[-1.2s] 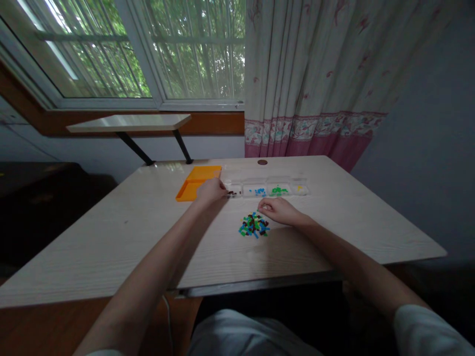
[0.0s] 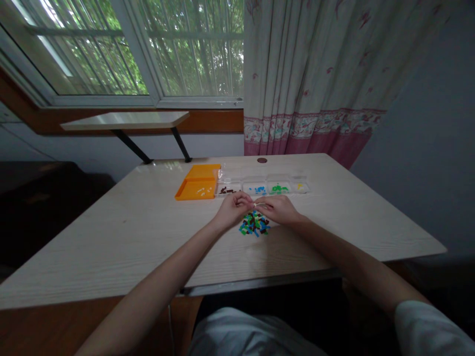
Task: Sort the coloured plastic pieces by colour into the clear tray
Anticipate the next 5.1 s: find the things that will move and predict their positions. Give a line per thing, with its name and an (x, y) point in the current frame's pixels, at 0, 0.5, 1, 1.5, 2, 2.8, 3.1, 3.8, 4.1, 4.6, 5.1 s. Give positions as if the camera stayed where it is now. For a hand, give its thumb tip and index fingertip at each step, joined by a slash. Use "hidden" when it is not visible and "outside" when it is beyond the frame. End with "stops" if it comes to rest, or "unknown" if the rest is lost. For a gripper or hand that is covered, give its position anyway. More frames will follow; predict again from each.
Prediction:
small white plastic piece: (255, 205) (255, 204) (246, 198) (200, 189) hidden hidden hidden hidden hidden hidden hidden
small green plastic piece: hidden hidden hidden hidden hidden (252, 205) (254, 204) (271, 187) (273, 187) (284, 184) hidden
left hand: (255, 206)/(252, 202) (252, 205)/(254, 204) (245, 199)/(245, 199) (203, 188)/(196, 190) (247, 208)/(248, 207) (250, 207)/(251, 206) (251, 206)/(252, 205) (241, 211)/(250, 211) (243, 212)/(250, 210) stops
right hand: (256, 207)/(255, 204) (256, 206)/(255, 204) (261, 202)/(258, 201) (263, 210)/(260, 209) (259, 209)/(257, 208) (257, 208)/(256, 205) (257, 206)/(257, 205) (275, 188)/(273, 187) (276, 188)/(273, 186) (286, 183)/(285, 182) (269, 195)/(267, 195)

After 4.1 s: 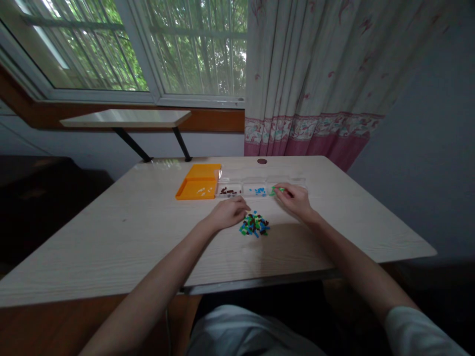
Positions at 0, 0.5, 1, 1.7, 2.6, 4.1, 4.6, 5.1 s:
small green plastic piece: (273, 189) (283, 186) hidden hidden hidden hidden hidden hidden
small brown plastic piece: hidden hidden hidden (254, 205) (253, 205) (249, 199) stops
left hand: (244, 213)/(250, 211) (243, 212)/(250, 211) (246, 211)/(248, 213) (256, 209)/(251, 205) (256, 209)/(251, 204) (247, 202)/(249, 200) stops
right hand: (276, 190)/(274, 188) (286, 185)/(285, 184) (270, 197)/(267, 197) (256, 208)/(254, 207) (257, 209)/(255, 206) (260, 213)/(255, 212) stops

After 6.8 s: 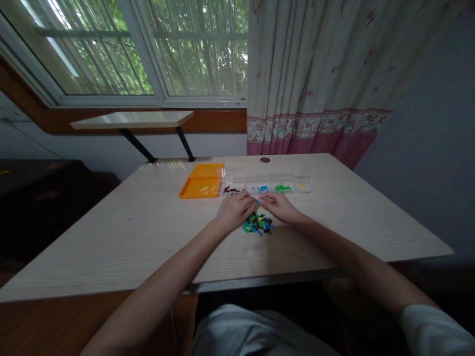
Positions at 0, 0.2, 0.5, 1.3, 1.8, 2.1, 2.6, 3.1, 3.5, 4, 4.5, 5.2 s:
small blue plastic piece: (258, 203) (255, 199) (256, 199) (265, 194) (267, 187) hidden hidden hidden hidden hidden hidden hidden
small green plastic piece: hidden hidden hidden hidden hidden hidden hidden (256, 204) (260, 202) (267, 195) (282, 185) (283, 188)
left hand: (255, 205)/(256, 202) (253, 202)/(254, 200) (255, 203)/(256, 200) (248, 210)/(254, 209) (249, 211)/(253, 210) (250, 212)/(253, 211) (250, 208)/(252, 207) (253, 205)/(255, 204) (249, 202)/(251, 202) (242, 220)/(243, 221) (241, 219)/(244, 222) (244, 216)/(250, 218)
right hand: (259, 202)/(259, 204) (260, 204)/(259, 200) (260, 203)/(258, 199) (267, 197)/(265, 192) (269, 187)/(270, 183) (266, 197)/(265, 196) (261, 204)/(260, 204) (258, 206)/(258, 204) (261, 204)/(262, 204) (270, 196)/(269, 195) (284, 186)/(283, 185) (286, 189)/(284, 189)

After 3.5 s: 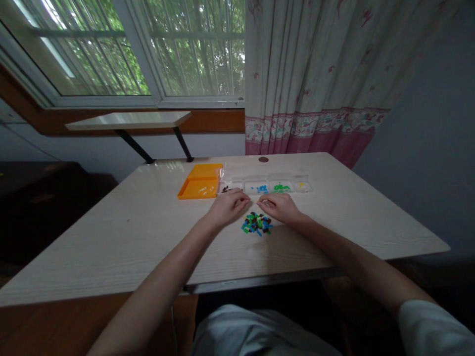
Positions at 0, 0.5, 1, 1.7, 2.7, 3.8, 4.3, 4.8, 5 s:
small green plastic piece: (258, 202) (266, 195) (281, 185) (282, 188) hidden hidden hidden hidden hidden
small green plastic piece: hidden hidden hidden hidden (256, 203) (273, 186) (288, 183) hidden hidden
left hand: (247, 202)/(250, 202) (241, 220)/(242, 221) (240, 219)/(243, 222) (243, 216)/(249, 217) (259, 202)/(256, 206) (245, 211)/(244, 214) (244, 211)/(246, 212) (254, 206)/(253, 206) (256, 206)/(254, 206)
right hand: (259, 203)/(260, 204) (268, 196)/(268, 195) (282, 185)/(281, 184) (284, 188)/(282, 188) (259, 206)/(258, 204) (276, 187)/(274, 186) (290, 182)/(289, 181) (259, 205)/(257, 204) (260, 206)/(257, 205)

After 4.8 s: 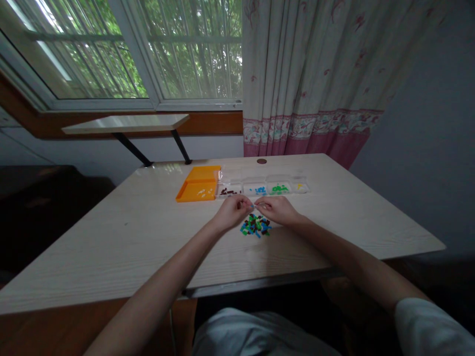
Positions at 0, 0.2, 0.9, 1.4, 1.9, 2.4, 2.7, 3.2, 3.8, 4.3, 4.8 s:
small blue plastic piece: (253, 206) (254, 206) (260, 198) (268, 189) (268, 189) (267, 189) hidden hidden hidden hidden hidden
small brown plastic piece: hidden hidden hidden hidden hidden (249, 214) (252, 209) (254, 205) (255, 202) (255, 202) (249, 196)
left hand: (253, 208)/(251, 208) (255, 208)/(252, 208) (244, 208)/(250, 208) (244, 222)/(250, 220) (244, 223)/(249, 222) (247, 216)/(249, 217) (249, 208)/(251, 209) (254, 207)/(254, 208) (252, 206)/(255, 202) (253, 205)/(255, 202) (248, 198)/(248, 195)
right hand: (258, 207)/(255, 206) (259, 208)/(255, 207) (263, 200)/(261, 199) (271, 192)/(267, 190) (270, 191)/(268, 191) (270, 188)/(270, 188) (268, 188)/(266, 185) (257, 206)/(255, 205) (259, 205)/(258, 204) (258, 206)/(257, 204) (261, 209)/(258, 209)

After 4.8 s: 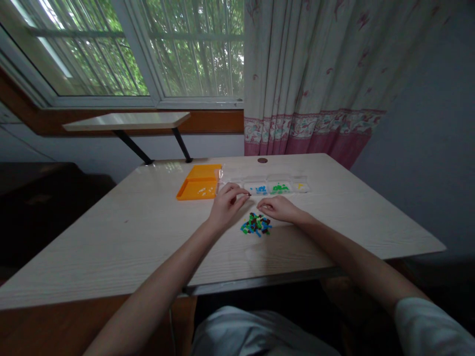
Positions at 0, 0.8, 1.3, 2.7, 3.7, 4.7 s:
small brown plastic piece: (249, 195) (227, 188) hidden hidden hidden hidden
small white plastic piece: hidden hidden (255, 203) (243, 191) (203, 188) hidden
left hand: (248, 197)/(249, 194) (225, 187)/(224, 186) (251, 204)/(252, 202) (242, 193)/(242, 192) (201, 186)/(199, 187) (252, 209)/(253, 207)

